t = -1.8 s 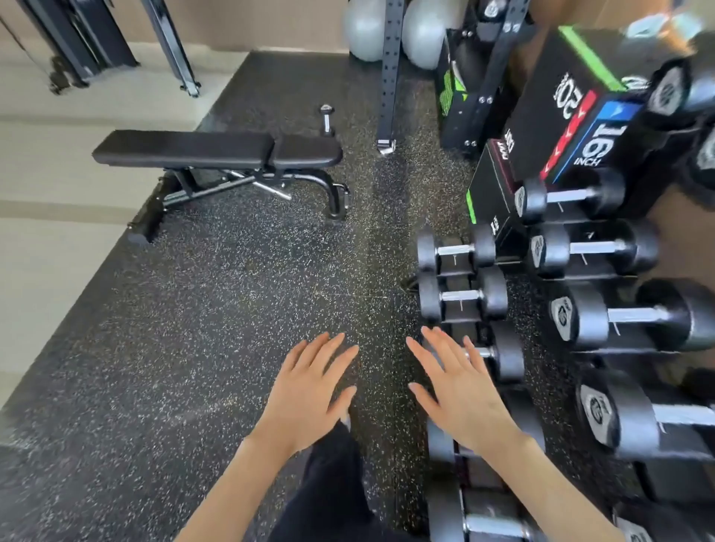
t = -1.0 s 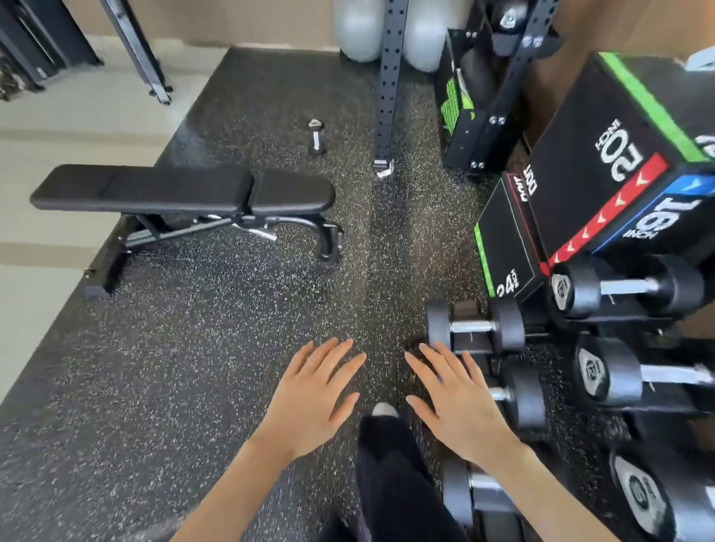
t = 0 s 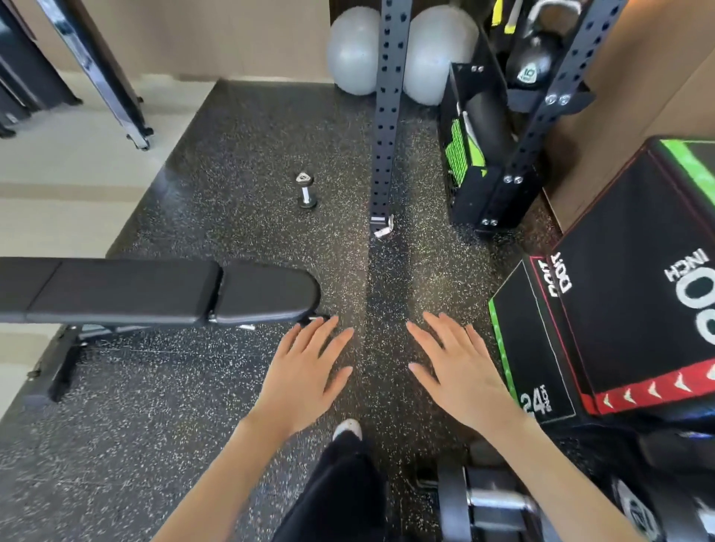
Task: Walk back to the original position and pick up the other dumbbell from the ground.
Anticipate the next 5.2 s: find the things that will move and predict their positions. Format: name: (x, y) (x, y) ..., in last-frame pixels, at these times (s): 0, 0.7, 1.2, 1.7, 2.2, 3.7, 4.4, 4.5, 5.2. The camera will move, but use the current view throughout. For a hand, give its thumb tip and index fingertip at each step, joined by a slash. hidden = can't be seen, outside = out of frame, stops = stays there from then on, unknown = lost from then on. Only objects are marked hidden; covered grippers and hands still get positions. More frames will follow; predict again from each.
left hand: (349, 360)/(345, 334) (341, 196)/(338, 196) (359, 128)/(354, 124) (323, 100)/(320, 108) (284, 94)/(282, 95) (266, 78)/(275, 84) (293, 179)/(307, 177) (294, 183)/(308, 182) (301, 179)/(310, 174)
right hand: (412, 363)/(415, 332) (390, 198)/(392, 186) (387, 114)/(385, 100) (357, 98)/(356, 89) (313, 90)/(313, 84) (284, 90)/(296, 90) (301, 183)/(311, 180) stops

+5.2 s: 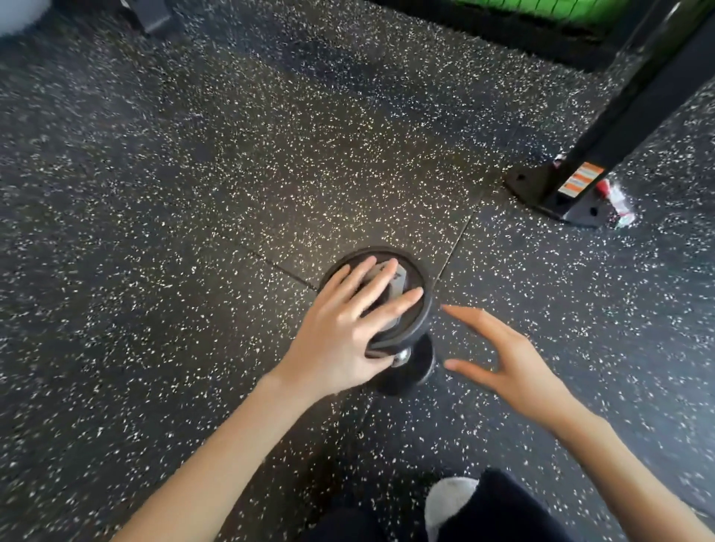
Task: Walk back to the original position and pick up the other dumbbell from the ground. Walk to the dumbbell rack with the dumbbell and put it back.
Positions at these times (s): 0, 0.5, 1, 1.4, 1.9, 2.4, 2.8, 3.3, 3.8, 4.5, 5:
small black 2 kg dumbbell: (387, 324) (360, 316) (313, 322) (309, 334) (320, 345) (327, 361) (326, 359) (373, 328) hidden hidden hidden
left hand: (396, 344)/(414, 285) (347, 312)/(339, 258) (263, 329)/(239, 300) (253, 347)/(227, 319) (263, 311)/(247, 282) (267, 308)/(263, 286) (231, 326)/(235, 309) (75, 443)/(83, 358) unknown
right hand: (442, 367)/(438, 309) (370, 364)/(366, 306) (335, 357)/(322, 312) (324, 369)/(315, 328) (294, 364)/(299, 333) (285, 362)/(287, 333) (288, 358)/(288, 338) (245, 310)/(269, 258) unknown

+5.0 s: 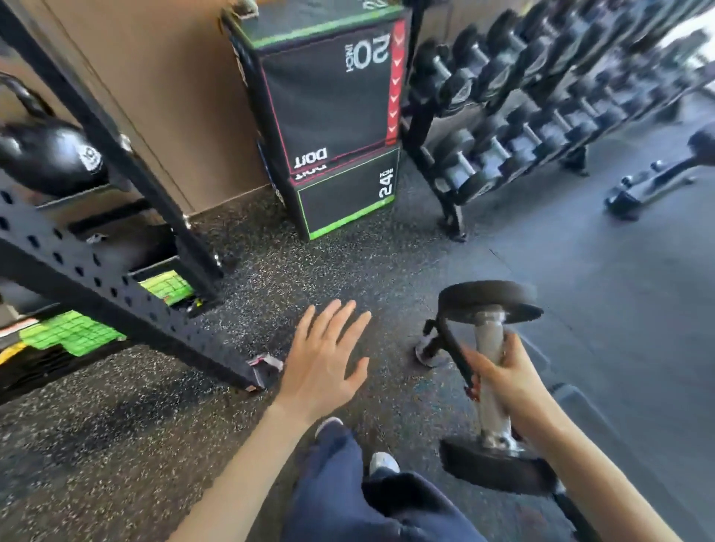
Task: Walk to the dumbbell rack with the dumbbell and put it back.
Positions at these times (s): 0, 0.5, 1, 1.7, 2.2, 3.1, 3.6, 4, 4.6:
small black 2 kg dumbbell: (493, 380) (460, 290) (449, 219) (509, 123) (521, 85) (665, 61) (703, 63) outside outside
left hand: (364, 358)/(364, 317) (356, 246)/(364, 219) (372, 191)/(382, 170) (454, 92)/(462, 81) (483, 53)/(496, 43) (619, 42)/(630, 33) (662, 37)/(671, 31) (699, 8)/(709, 1) outside
right hand: (463, 347)/(478, 335) (441, 263)/(457, 257) (435, 197)/(448, 196) (498, 106)/(509, 109) (516, 72)/(527, 74) (657, 49)/(668, 50) (695, 53)/(704, 55) outside outside

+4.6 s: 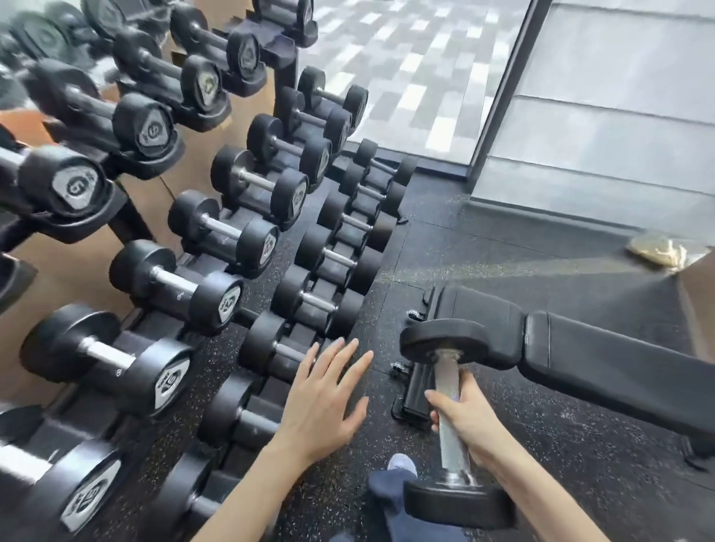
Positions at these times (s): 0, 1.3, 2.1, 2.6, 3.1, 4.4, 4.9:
small black 2 kg dumbbell: (451, 419) (437, 184) (454, 109) (453, 76) (450, 50) outside outside
left hand: (364, 400)/(367, 356) (380, 173)/(382, 157) (404, 104)/(403, 94) (411, 75)/(410, 68) (413, 53)/(408, 47) (374, 12)/(359, 9) outside
right hand: (425, 396)/(435, 377) (424, 180)/(429, 173) (441, 111)/(444, 106) (442, 78)/(445, 75) (438, 54)/(438, 52) outside outside

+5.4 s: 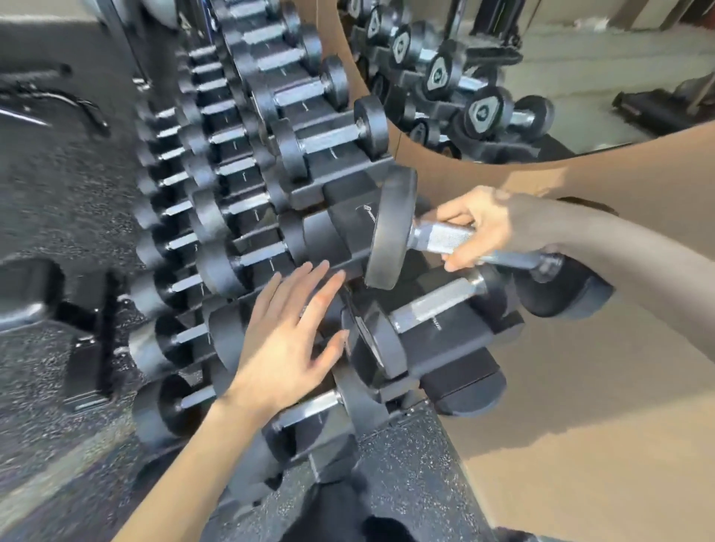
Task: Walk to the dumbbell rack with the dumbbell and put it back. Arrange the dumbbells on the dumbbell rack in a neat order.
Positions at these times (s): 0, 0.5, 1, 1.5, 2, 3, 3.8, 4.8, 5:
small black 2 kg dumbbell: (480, 246) (398, 196) (375, 205) stops
left hand: (343, 325)/(335, 273) (316, 267)/(304, 231) (346, 272)/(332, 244) (348, 271)/(337, 244) (349, 311)/(360, 285) (188, 451)/(220, 402) (152, 417)/(196, 377) (152, 296)/(198, 285) (164, 305)/(209, 290)
right hand: (445, 270)/(426, 243) (381, 213)/(348, 196) (364, 218)/(340, 213) (372, 221)/(354, 200) (416, 317)/(396, 295) (285, 523)/(335, 474) (246, 494)/(299, 457) (168, 386)/(212, 365) (188, 402)/(236, 380)

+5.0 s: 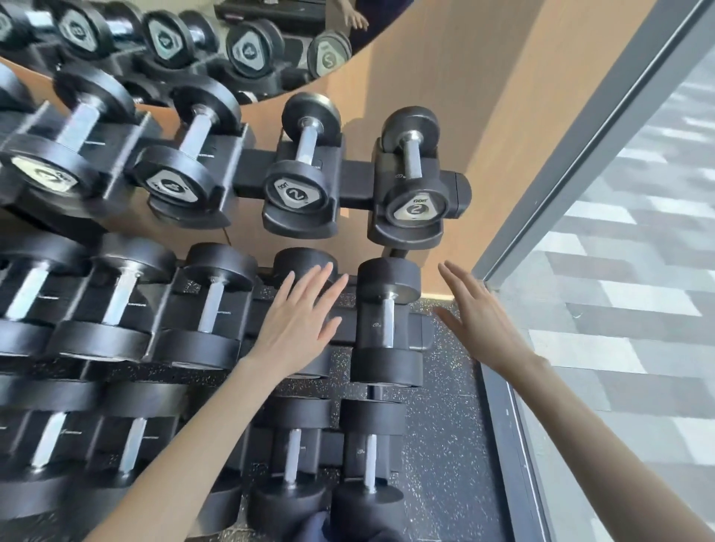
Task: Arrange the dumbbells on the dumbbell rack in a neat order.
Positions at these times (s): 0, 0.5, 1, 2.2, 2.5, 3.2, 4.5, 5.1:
left hand: (336, 315)/(338, 278) (402, 209)/(404, 171) (396, 200)/(399, 177) (281, 187)/(289, 158) (292, 187)/(296, 161) (225, 188)/(220, 155) (156, 178)/(167, 140) (162, 191)/(162, 164)
right hand: (435, 309)/(442, 265) (437, 204)/(443, 179) (436, 203)/(440, 193) (327, 196)/(329, 180) (328, 203)/(332, 188) (316, 187)/(329, 156) (207, 192)/(214, 168) (188, 177)/(188, 150)

